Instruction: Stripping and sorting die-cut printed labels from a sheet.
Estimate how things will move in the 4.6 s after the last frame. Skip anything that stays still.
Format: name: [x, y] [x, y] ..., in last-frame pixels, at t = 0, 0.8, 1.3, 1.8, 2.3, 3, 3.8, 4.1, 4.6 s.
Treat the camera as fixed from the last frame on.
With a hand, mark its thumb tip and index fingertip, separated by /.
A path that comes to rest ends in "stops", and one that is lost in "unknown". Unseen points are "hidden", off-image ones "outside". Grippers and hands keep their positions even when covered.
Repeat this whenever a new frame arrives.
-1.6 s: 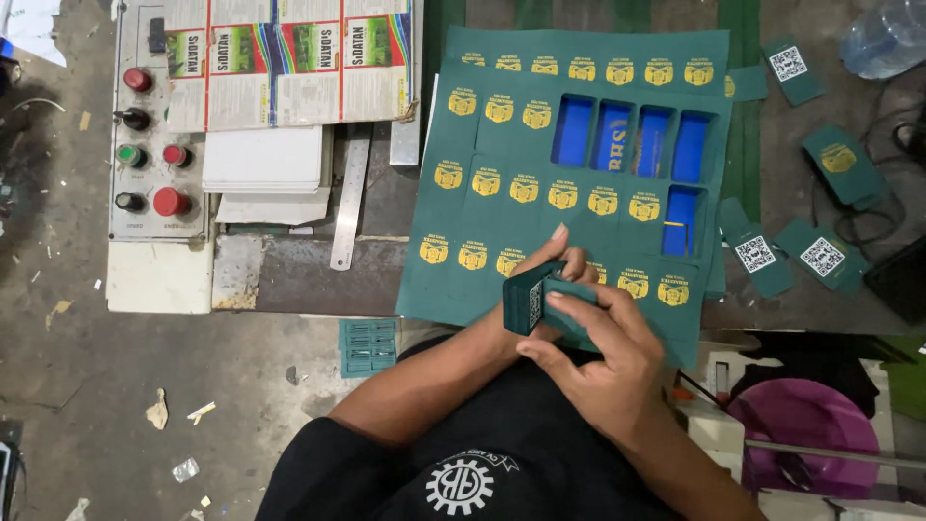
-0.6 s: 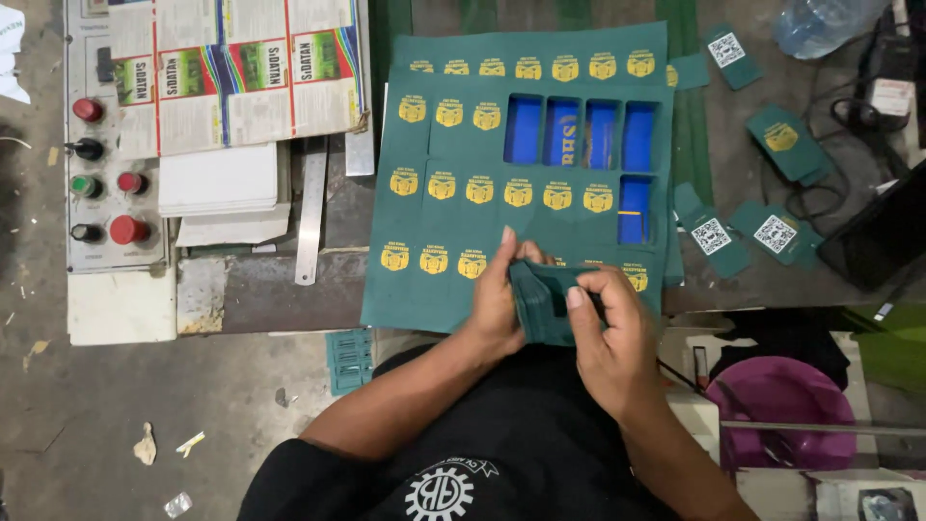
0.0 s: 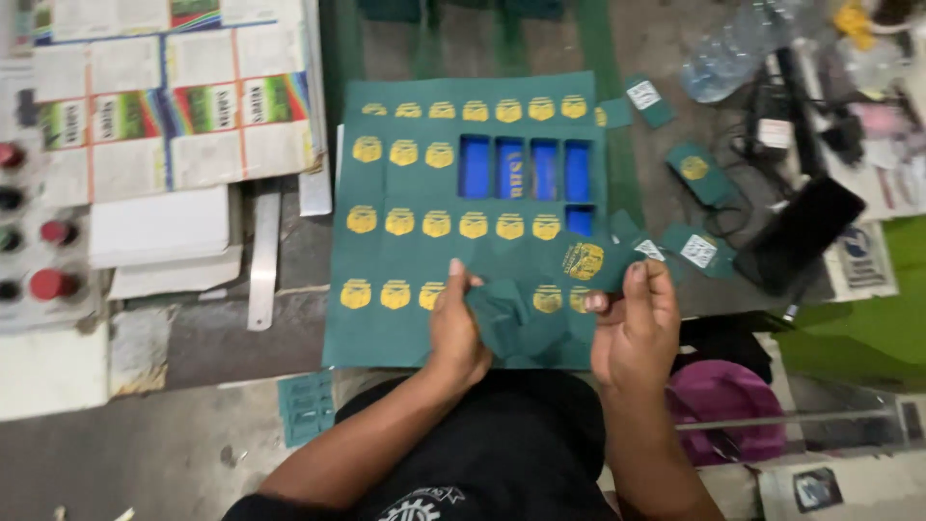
thin stack of green labels: [506, 318] [491, 316] [492, 319] [509, 328] [497, 342] [489, 342] [491, 338] [516, 311] [533, 286]
green label with yellow logo: [593, 263] [644, 256] [742, 233] [686, 248] stops
left hand: [450, 266]/[476, 283] [451, 265]/[476, 285] [456, 264]/[480, 287] [457, 269]/[484, 294] [483, 270]/[502, 306] [495, 271]/[504, 320] [496, 268]/[506, 318] [476, 267]/[478, 285] [499, 311]/[507, 261]
right hand: [647, 269]/[639, 270] [669, 268]/[672, 267] [773, 257]/[765, 260] [565, 337]/[550, 308] [549, 330]/[532, 324] [552, 325]/[531, 329] [551, 321]/[528, 326] [522, 339]/[540, 275] [559, 299]/[550, 266]

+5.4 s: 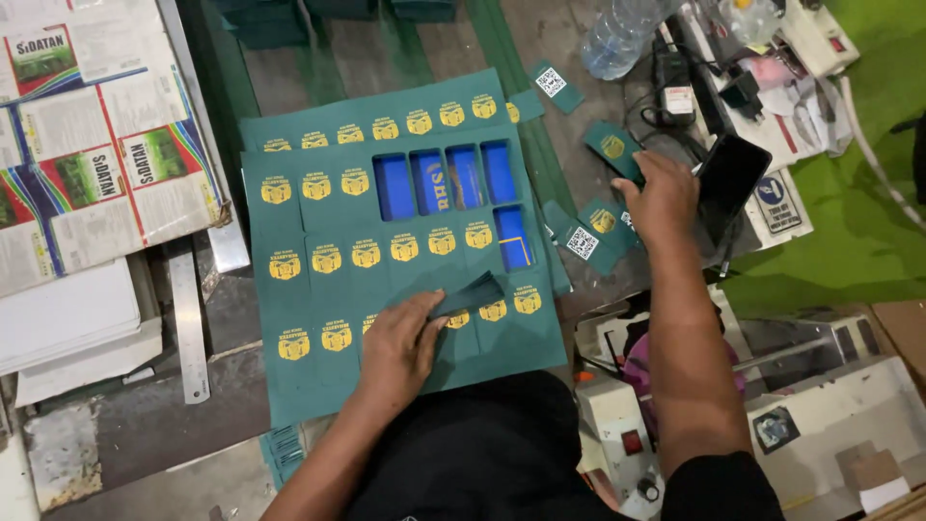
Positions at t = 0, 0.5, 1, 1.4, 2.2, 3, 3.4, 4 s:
thin stack of green labels: [466, 297] [465, 296] [466, 295] [464, 295] [448, 285] [454, 288] [456, 288] [461, 299]
green label with yellow logo: [616, 151] [616, 151] [616, 151] [627, 143] [515, 269] [508, 243] [506, 248] [458, 297]
left hand: [443, 322]/[439, 295] [443, 323]/[438, 294] [444, 323]/[439, 294] [444, 321]/[436, 293] [424, 303]/[426, 282] [428, 307]/[430, 285] stops
right hand: [617, 183]/[637, 153] [631, 177]/[638, 166] [620, 184]/[640, 167] [644, 165]/[643, 165] [567, 257]/[564, 245] [548, 257]/[547, 242] [547, 260]/[543, 248] [513, 283]/[500, 274]

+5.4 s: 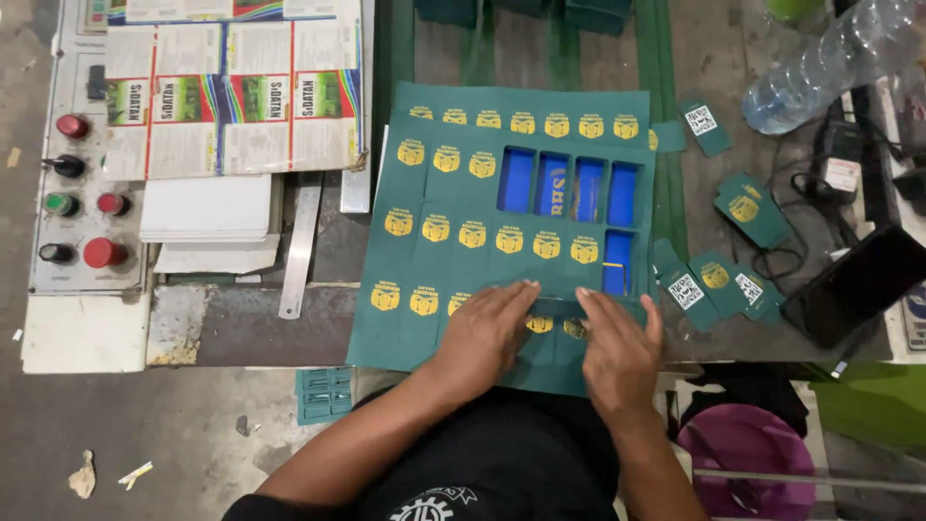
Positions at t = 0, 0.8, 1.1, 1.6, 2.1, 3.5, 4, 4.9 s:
thin stack of green labels: [557, 301] [449, 65] [451, 54] [451, 54] [470, 56] [462, 61] stops
left hand: [524, 325]/[535, 284] [428, 61]/[425, 52] [426, 43]/[422, 29] [422, 34]/[412, 20] [461, 46]/[456, 29] [454, 41]/[441, 21] [518, 14]/outside [526, 4]/outside
right hand: [598, 325]/[585, 292] [559, 318]/[584, 275] [555, 321]/[567, 285] [553, 320]/[562, 288] stops

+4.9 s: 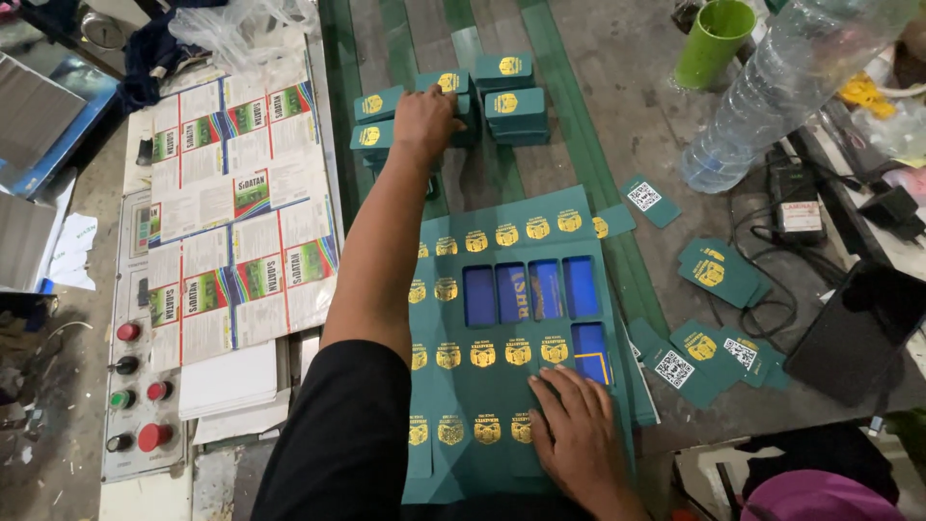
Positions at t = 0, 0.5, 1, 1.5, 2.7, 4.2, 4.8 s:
thick stack of green labels: [457, 113] [457, 113] [458, 108] [458, 112] [524, 373] [497, 457] [490, 458]
left hand: [461, 128]/[447, 106] [460, 122]/[445, 104] [460, 117]/[446, 94] [459, 120]/[444, 97] [506, 407]/[520, 367] [484, 372]/[493, 439] [485, 374]/[491, 440]
right hand: [533, 412]/[535, 379] [531, 410]/[533, 377] [530, 411]/[534, 378] [532, 415]/[536, 381] [575, 377]/[542, 375] [524, 471]/[518, 460] [520, 471]/[509, 456]

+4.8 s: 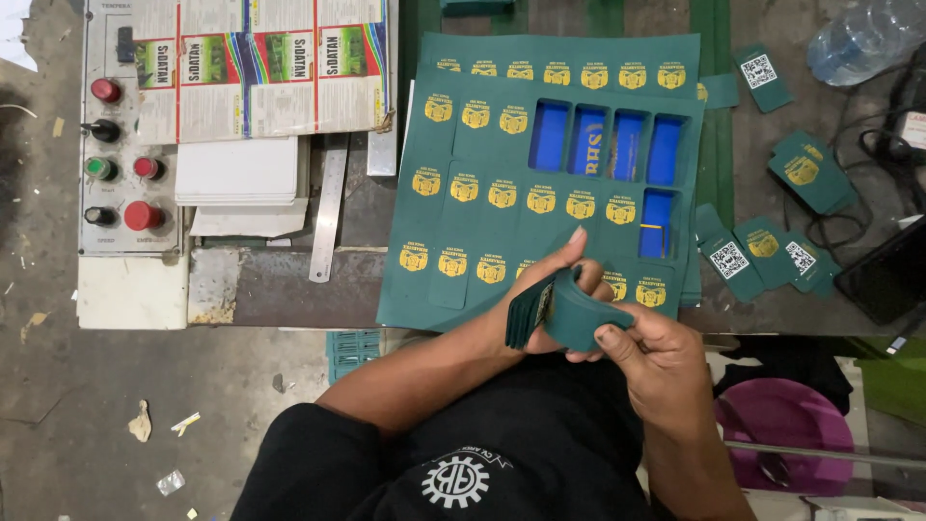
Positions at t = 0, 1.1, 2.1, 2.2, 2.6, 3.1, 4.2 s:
thick stack of green labels: [564, 313] [557, 316] [555, 316] [553, 315] [551, 316] [548, 319] [595, 304]
left hand: [573, 230]/[573, 295] [572, 233]/[570, 298] [573, 238]/[573, 302] [574, 236]/[571, 301] [573, 234]/[567, 304] [572, 237]/[570, 302] [551, 221]/[576, 266]
right hand: [602, 328]/[586, 314] [604, 327]/[591, 320] [605, 326]/[597, 322] [607, 326]/[594, 321] [611, 324]/[595, 319] [615, 331]/[606, 314] [607, 343]/[618, 294]

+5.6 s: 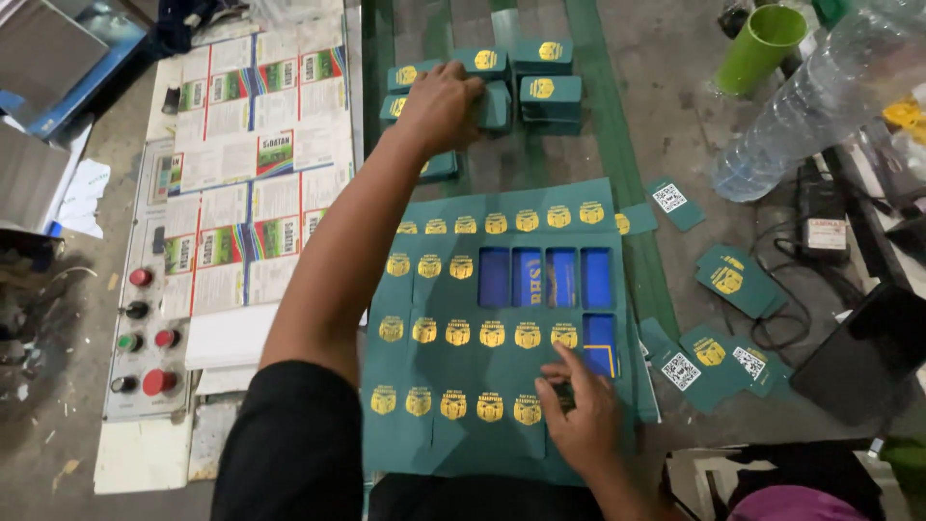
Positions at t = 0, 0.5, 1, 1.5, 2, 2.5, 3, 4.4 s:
left hand: [476, 136]/[480, 91] [477, 118]/[479, 74] [487, 116]/[486, 71] [541, 258]/[535, 249] [531, 336]/[537, 292] [537, 330]/[540, 305] [532, 325]/[533, 314] [560, 362]/[536, 339]
right hand: [539, 382]/[557, 344] [539, 387]/[559, 348] [547, 386]/[562, 348] [547, 377]/[558, 346] [584, 371]/[592, 345] [586, 349]/[609, 315] [615, 323]/[622, 332] [611, 303]/[574, 301]

